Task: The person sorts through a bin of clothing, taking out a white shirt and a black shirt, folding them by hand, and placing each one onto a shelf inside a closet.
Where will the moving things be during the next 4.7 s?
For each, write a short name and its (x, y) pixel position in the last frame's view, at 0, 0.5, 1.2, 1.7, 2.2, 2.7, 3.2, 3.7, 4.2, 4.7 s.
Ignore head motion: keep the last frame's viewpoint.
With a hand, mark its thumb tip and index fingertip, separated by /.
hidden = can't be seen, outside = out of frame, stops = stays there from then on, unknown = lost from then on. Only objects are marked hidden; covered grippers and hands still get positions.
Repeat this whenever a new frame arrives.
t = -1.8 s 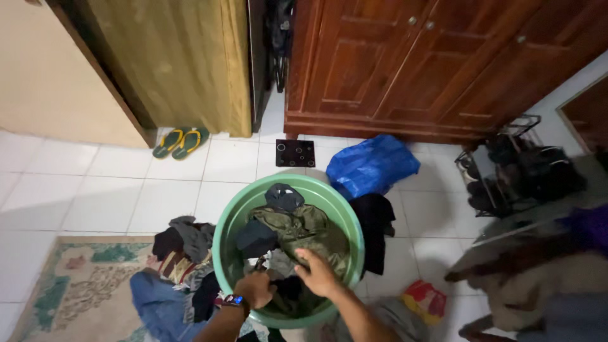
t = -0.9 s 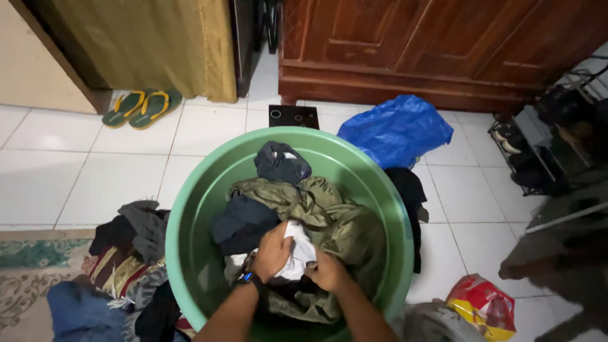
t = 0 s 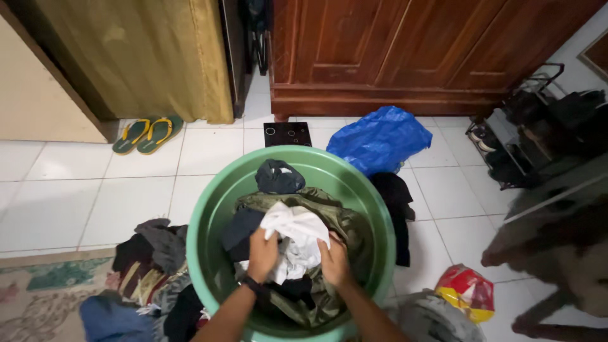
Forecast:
white T-shirt with blue logo: (295, 239) (336, 213) hidden hidden hidden hidden hidden hidden hidden hidden
left hand: (276, 231)/(278, 223) (326, 224)/(316, 190) unknown
right hand: (320, 239)/(317, 233) (422, 116)/(374, 135) unknown

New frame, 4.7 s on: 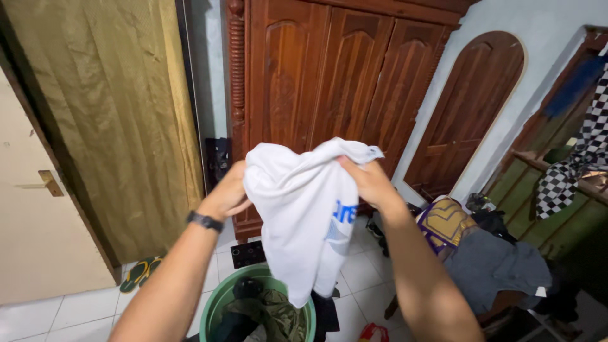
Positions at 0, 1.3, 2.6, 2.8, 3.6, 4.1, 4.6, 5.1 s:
white T-shirt with blue logo: (304, 209) (293, 273) (294, 266) (299, 271) (335, 279) (399, 293) outside outside
left hand: (268, 171)/(280, 164) (300, 226)/(314, 232) (251, 256)/(280, 246) (278, 256)/(299, 254) (305, 248)/(329, 259) (384, 243)/(412, 262) (595, 324)/outside outside
right hand: (340, 160)/(332, 153) (312, 260)/(300, 234) (312, 247)/(306, 249) (315, 262)/(323, 246) (362, 259)/(344, 263) (421, 287)/(409, 280) outside outside

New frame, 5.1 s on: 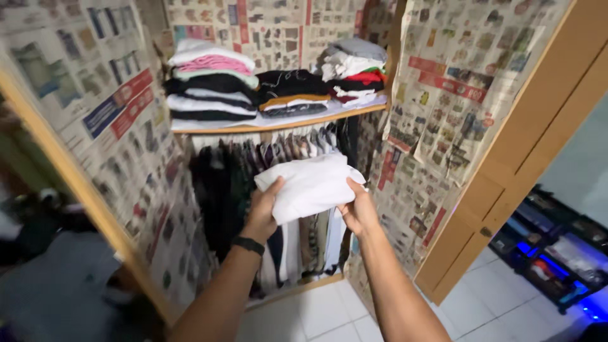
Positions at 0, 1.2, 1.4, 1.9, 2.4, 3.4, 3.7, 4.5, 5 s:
white T-shirt with blue logo: (310, 186) (320, 86) (336, 63) (368, 38) (369, 50) (365, 64) (365, 70) (359, 78) (361, 67)
left hand: (284, 182)/(287, 174) (317, 48)/(316, 49) (325, 33)/(325, 30) outside (349, 17)/(345, 23) (354, 30)/(355, 33) (357, 28)/(355, 35) (356, 31)/(357, 37) (356, 23)/(356, 28)
right hand: (350, 178)/(338, 173) (356, 51)/(360, 45) (366, 27)/(376, 21) (375, 4)/outside (369, 21)/(374, 13) (344, 9)/(353, 8) (344, 22)/(355, 17) (339, 31)/(358, 24) (344, 29)/(361, 20)

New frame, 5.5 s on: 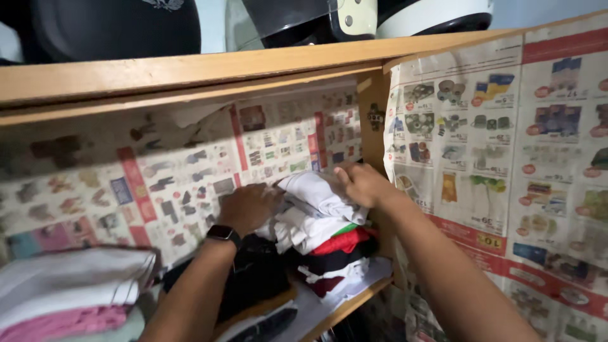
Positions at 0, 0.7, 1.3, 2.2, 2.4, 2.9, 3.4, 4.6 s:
white T-shirt with blue logo: (321, 195) (319, 197) (320, 201) (320, 201) (320, 201) (320, 201) (304, 194) (302, 192)
stack of folded white, red and black clothes: (328, 247) (328, 247) (328, 247) (327, 253) (317, 243) (304, 237) (309, 238) (309, 238)
left hand: (275, 190)/(267, 185) (214, 312)/(194, 304) outside (348, 311)/(327, 255) (331, 285)/(313, 239) (299, 259)/(292, 230) (282, 215)/(277, 208) (294, 196)/(285, 187)
right hand: (336, 170)/(336, 171) (339, 239)/(340, 214) outside/(314, 292) (364, 294)/(352, 234) (346, 268)/(336, 222) (324, 250)/(317, 218) (323, 205)/(325, 206) (296, 189)/(297, 185)

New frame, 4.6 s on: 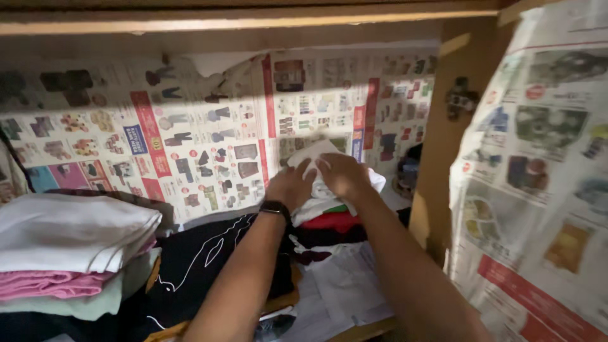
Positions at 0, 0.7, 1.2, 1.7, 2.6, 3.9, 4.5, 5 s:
white T-shirt with blue logo: (328, 166) (341, 168) stops
left hand: (314, 171)/(307, 157) (286, 271)/(268, 242) (284, 269)/(274, 237) (287, 262)/(276, 239) (253, 279)/(236, 250) (246, 298)/(227, 264) outside outside
right hand: (318, 162)/(321, 157) (295, 279)/(286, 225) (292, 273)/(290, 229) (290, 278)/(291, 232) (316, 245)/(317, 225) (331, 292)/(332, 239) outside outside

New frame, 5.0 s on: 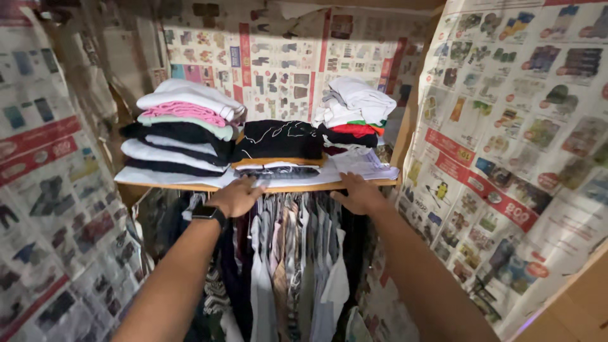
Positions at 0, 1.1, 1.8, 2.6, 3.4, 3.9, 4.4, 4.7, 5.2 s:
left hand: (264, 186)/(253, 177) (231, 261)/(205, 248) (272, 246)/(249, 232) (302, 231)/(285, 221) (283, 238)/(266, 223) (270, 252)/(254, 238) (201, 304)/(180, 291) outside unknown
right hand: (333, 195)/(344, 173) (305, 228)/(302, 196) (329, 222)/(328, 193) (346, 216)/(345, 191) (339, 222)/(339, 194) (328, 225)/(329, 198) (271, 248)/(269, 217) (166, 329)/(156, 288) outside

